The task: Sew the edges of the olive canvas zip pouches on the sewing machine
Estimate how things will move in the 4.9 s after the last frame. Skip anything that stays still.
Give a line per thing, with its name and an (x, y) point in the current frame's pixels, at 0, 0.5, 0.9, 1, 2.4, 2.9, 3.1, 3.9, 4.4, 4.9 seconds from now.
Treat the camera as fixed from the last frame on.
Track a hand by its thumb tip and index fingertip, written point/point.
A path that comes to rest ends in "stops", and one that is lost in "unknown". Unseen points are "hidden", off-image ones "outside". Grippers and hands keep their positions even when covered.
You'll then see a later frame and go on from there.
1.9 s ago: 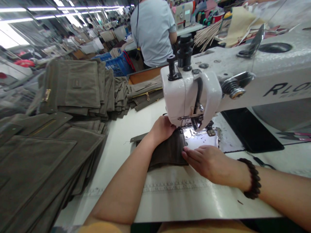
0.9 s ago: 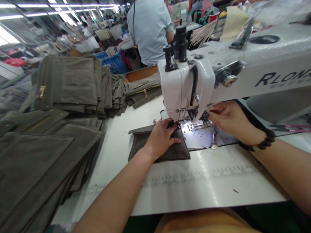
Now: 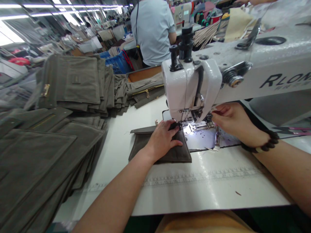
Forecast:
olive canvas zip pouch: (159, 146) (160, 145) (161, 142) (161, 141) (159, 137) (159, 139) (159, 139) (158, 135) (155, 125) (154, 119)
left hand: (182, 143)/(179, 128) (183, 144)/(179, 128) (183, 139)/(178, 127) (183, 138)/(178, 127) (186, 149)/(186, 147) (188, 152)/(186, 152) (189, 153)/(186, 155) (185, 149)/(187, 149) (180, 140)/(182, 140) (178, 130)/(179, 130)
right hand: (206, 114)/(213, 120) (195, 139)/(198, 142) (190, 147)/(187, 143) (189, 145)/(188, 143) (193, 146)/(191, 144) (193, 149)/(197, 150) (193, 150)/(199, 152) (194, 151)/(196, 151) (190, 143)/(188, 141) (193, 143)/(187, 140)

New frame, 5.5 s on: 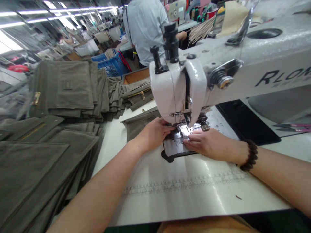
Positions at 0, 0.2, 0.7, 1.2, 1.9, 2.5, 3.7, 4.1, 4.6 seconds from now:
olive canvas zip pouch: (146, 125) (169, 173) (178, 179) (172, 177) (178, 179) (172, 167) (172, 174) (172, 173) (168, 160)
left hand: (170, 130)/(175, 130) (170, 146)/(177, 141) (175, 149)/(185, 142) (177, 139)/(181, 140) (184, 145)/(186, 146) (189, 208)/(199, 195) (197, 224)/(199, 208) (194, 232)/(199, 209) (190, 207)/(194, 193)
right hand: (188, 145)/(190, 145) (190, 153)/(194, 152) (195, 160)/(203, 160) (197, 175)/(186, 174) (202, 170)/(207, 182) (210, 209)/(211, 210) (219, 219)/(216, 226) outside/(211, 222) (207, 211)/(205, 208)

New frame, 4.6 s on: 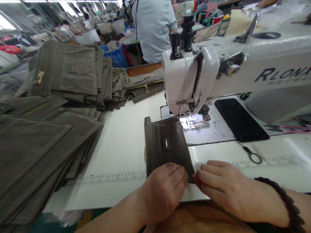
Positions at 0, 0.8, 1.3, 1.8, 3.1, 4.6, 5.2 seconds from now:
olive canvas zip pouch: (168, 148) (163, 125) (161, 116) (158, 109) (158, 150) (153, 130) (153, 127)
left hand: (187, 186)/(190, 178) (177, 147)/(179, 145) (174, 134)/(175, 133) (171, 125)/(172, 125) (186, 150)/(186, 136) (177, 133)/(179, 131) (181, 140)/(178, 131)
right hand: (202, 189)/(199, 190) (188, 148)/(188, 150) (186, 138)/(182, 136) (188, 138)/(183, 138) (193, 159)/(193, 155) (185, 139)/(183, 139) (189, 129)/(190, 124)

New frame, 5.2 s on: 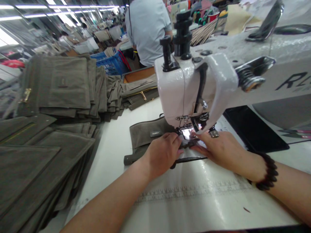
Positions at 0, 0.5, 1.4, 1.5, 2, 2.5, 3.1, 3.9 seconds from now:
olive canvas zip pouch: (153, 140) (153, 137) (152, 138) (152, 138) (152, 132) (152, 133) (152, 133) (158, 169)
left hand: (184, 153)/(180, 142) (178, 147)/(180, 137) (178, 151)/(180, 148) (178, 150)/(180, 147) (176, 142)/(179, 139) (176, 142)/(179, 139) (176, 144)/(179, 141) (182, 191)/(189, 186)
right hand: (194, 142)/(194, 135) (199, 148)/(198, 147) (195, 148)/(187, 144) (194, 147)/(188, 143) (191, 143)/(186, 136) (191, 144)/(185, 136) (190, 144)/(187, 138) (199, 164)/(207, 165)

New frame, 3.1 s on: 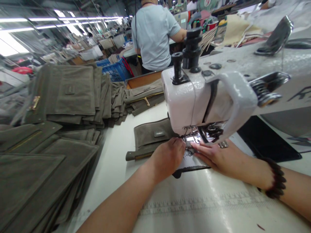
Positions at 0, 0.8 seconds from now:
olive canvas zip pouch: (156, 140) (163, 178)
left hand: (181, 152)/(185, 148) (190, 204)/(196, 198)
right hand: (196, 152)/(192, 145) (208, 174)/(215, 175)

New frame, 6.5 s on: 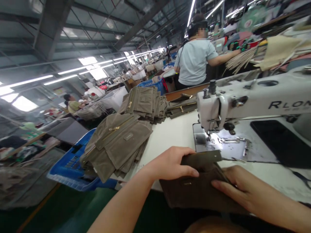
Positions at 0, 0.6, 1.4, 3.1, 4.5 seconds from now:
olive canvas zip pouch: (199, 186) (201, 185) (199, 185) (195, 150) (197, 150)
left hand: (199, 175)/(200, 160) (208, 161)/(205, 158) (205, 152)/(203, 155) unknown
right hand: (212, 180)/(220, 190) (219, 166)/(235, 182) (221, 170)/(230, 177) (220, 153)/(218, 156) (218, 153)/(213, 153)

